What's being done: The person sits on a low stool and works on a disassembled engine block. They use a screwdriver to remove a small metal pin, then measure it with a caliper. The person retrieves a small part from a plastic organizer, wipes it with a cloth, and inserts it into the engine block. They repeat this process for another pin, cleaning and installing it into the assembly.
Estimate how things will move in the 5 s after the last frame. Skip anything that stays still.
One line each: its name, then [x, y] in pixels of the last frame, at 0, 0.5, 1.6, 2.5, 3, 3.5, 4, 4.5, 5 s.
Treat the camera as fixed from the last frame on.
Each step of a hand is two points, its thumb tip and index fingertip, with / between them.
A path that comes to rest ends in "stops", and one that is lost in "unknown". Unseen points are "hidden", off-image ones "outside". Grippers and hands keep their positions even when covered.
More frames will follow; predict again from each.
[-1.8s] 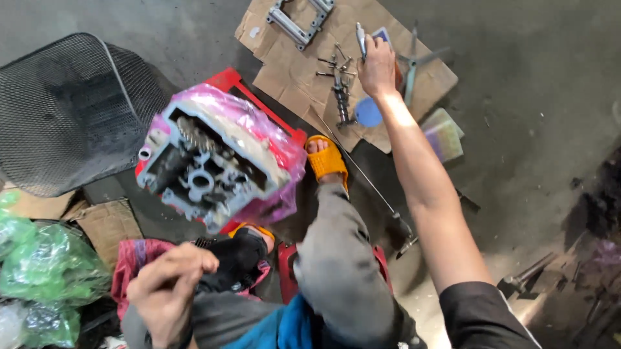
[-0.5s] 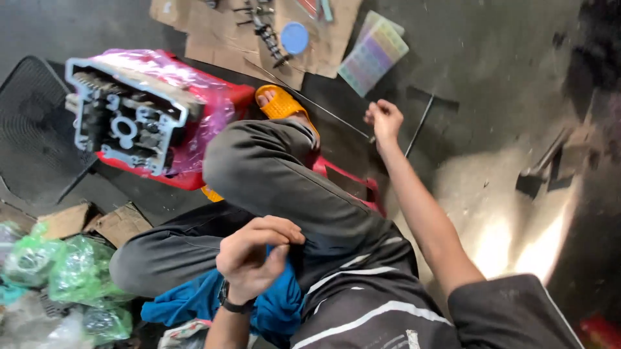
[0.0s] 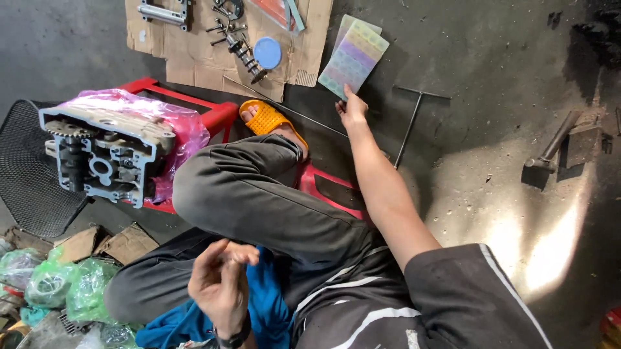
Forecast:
clear organizer box with colored compartments: [353, 59] [297, 165] [236, 206] [235, 209] [234, 211] [222, 230] [231, 222] [246, 211] [374, 58]
orange compartment strip: [363, 43] [290, 131] [223, 186] [221, 195] [218, 196] [209, 213] [220, 204] [239, 192] [390, 34]
left hand: [234, 257]/[223, 241] [264, 227]/[275, 233] [226, 230]/[235, 231] [226, 233]/[234, 235] [219, 245]/[226, 247] [196, 231]/[201, 228] [164, 251]/[170, 250] [161, 274]/[171, 273] [166, 190]/[180, 187]
right hand: [345, 85]/[346, 92] [326, 203]/[331, 197] [234, 162]/[266, 160] [275, 225]/[293, 221] [284, 216]/[304, 218] [203, 324]/[202, 304] [254, 216]/[260, 205] [278, 200]/[281, 192] [401, 70]/[403, 70]

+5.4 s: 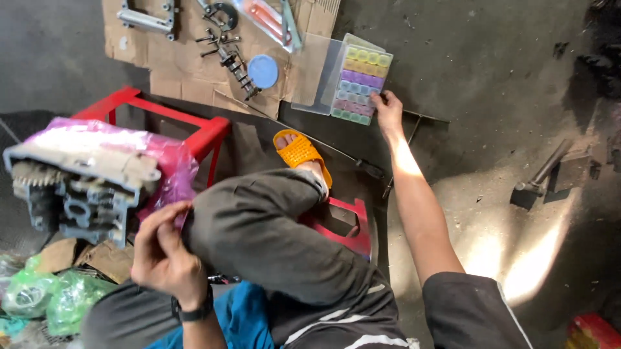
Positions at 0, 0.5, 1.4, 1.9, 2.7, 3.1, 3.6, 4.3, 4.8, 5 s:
orange compartment strip: [366, 69] [364, 64] [364, 64] [364, 64] [362, 65] [355, 66] [343, 98] outside outside outside
left hand: [161, 216]/[176, 210] [314, 199]/[311, 200] [278, 239]/[262, 224] [272, 280]/[219, 272] [252, 283]/[221, 276] [252, 283]/[221, 275] [220, 311]/[220, 299] outside [217, 321]/[241, 307] [226, 308]/[249, 297]
right hand: [372, 93]/[374, 95] [372, 126]/[351, 128] [331, 89]/[329, 86] [365, 71]/[377, 62] [366, 70]/[376, 71] [374, 65]/[377, 70] [373, 93]/[370, 93] outside outside outside

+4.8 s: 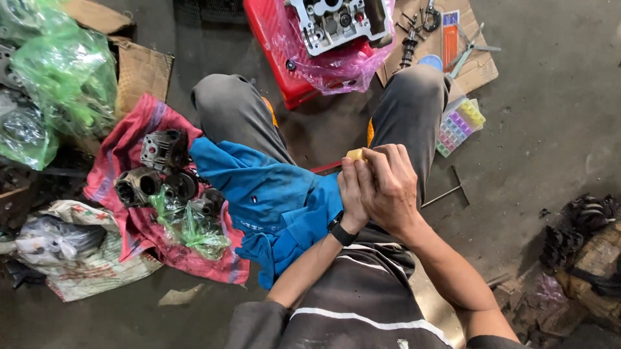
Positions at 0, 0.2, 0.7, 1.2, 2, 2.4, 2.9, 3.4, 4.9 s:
orange compartment strip: [356, 157] [370, 171] [379, 177] [381, 186] [387, 181] [400, 168] [498, 147] [474, 110] [466, 117]
left hand: [364, 161]/[372, 172] [351, 165]/[373, 172] [362, 151]/[388, 177] [375, 156]/[404, 184] [375, 155]/[398, 186] [379, 160]/[401, 156] [492, 149]/[497, 144] [486, 159]/[483, 156] [458, 119]/[462, 119]
right hand: [360, 159]/[362, 153] [392, 149]/[382, 156] [397, 165]/[384, 156] [402, 173]/[393, 171] [394, 165]/[399, 162] [427, 186]/[432, 189] [519, 158]/[521, 167] [485, 119]/[482, 115] [471, 143]/[472, 132]

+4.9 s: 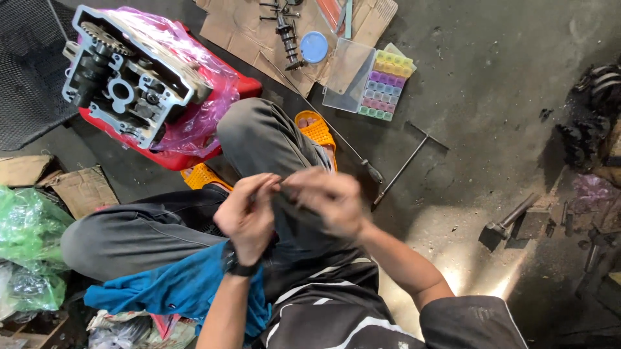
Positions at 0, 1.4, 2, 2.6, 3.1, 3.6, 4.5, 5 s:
metal micrometer: hidden outside outside [139, 264] outside [89, 335] [99, 332] [101, 327]
small metal shim: [280, 183] hidden hidden [154, 318] [165, 312] [172, 295] [183, 303] [185, 298]
left hand: [268, 180]/[272, 177] [182, 202]/[179, 199] [151, 240]/[149, 236] [158, 320]/[147, 316] [160, 314]/[158, 305] [162, 301]/[158, 281] [185, 304]/[175, 300] [185, 299]/[177, 301]
right hand: [298, 194]/[292, 184] outside [342, 3]/outside [139, 276]/[123, 227] outside/[67, 318] outside/[84, 302] [99, 345]/[102, 294] [104, 336]/[108, 290]

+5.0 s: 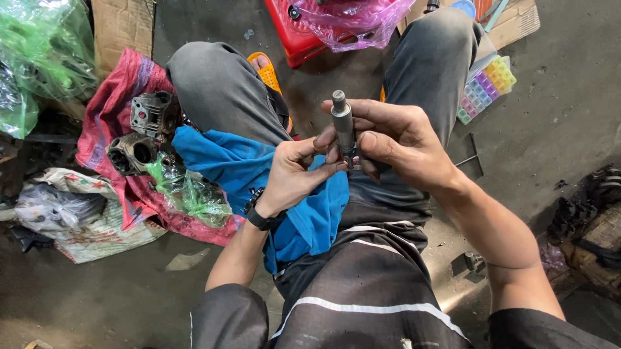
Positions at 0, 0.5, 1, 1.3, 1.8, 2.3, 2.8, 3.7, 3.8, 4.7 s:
metal micrometer: [344, 134] [345, 132] [358, 128] [366, 122] [352, 133] [346, 135] [343, 134] [357, 117] [358, 113] [423, 101]
left hand: [346, 166]/[336, 165] [342, 157]/[338, 132] [337, 158]/[333, 138] [328, 155]/[330, 151] [335, 165]/[334, 149] [342, 170]/[337, 132] [343, 167]/[341, 142] [350, 155]/[346, 141] [351, 153]/[347, 141] [357, 145]/[361, 146]
right hand: [365, 141]/[329, 103] [363, 137]/[329, 102] [376, 133]/[341, 98] [376, 109]/[356, 112] [383, 121]/[332, 111] [371, 132]/[329, 109] [363, 132]/[328, 110] [367, 83]/[344, 102] [368, 78]/[344, 100] [423, 111]/[423, 90]

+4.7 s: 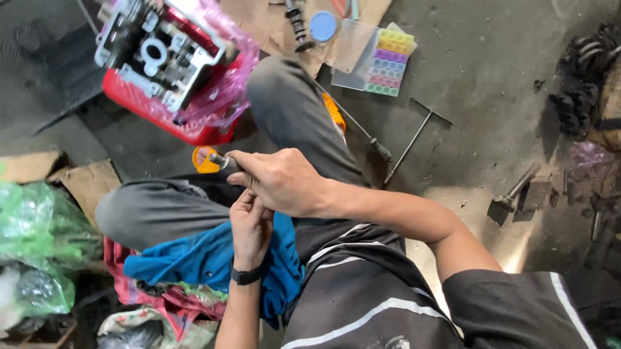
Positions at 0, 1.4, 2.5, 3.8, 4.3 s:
metal micrometer: [230, 166] outside hidden hidden hidden
left hand: [264, 194]/[270, 192] [198, 117]/[209, 119] [168, 146]/[179, 150] [199, 152]/[197, 140] [201, 153]/[199, 143]
right hand: [230, 175]/[229, 156] [244, 12]/outside [179, 147]/[177, 143] [160, 58]/[158, 52] [158, 61]/[167, 55]

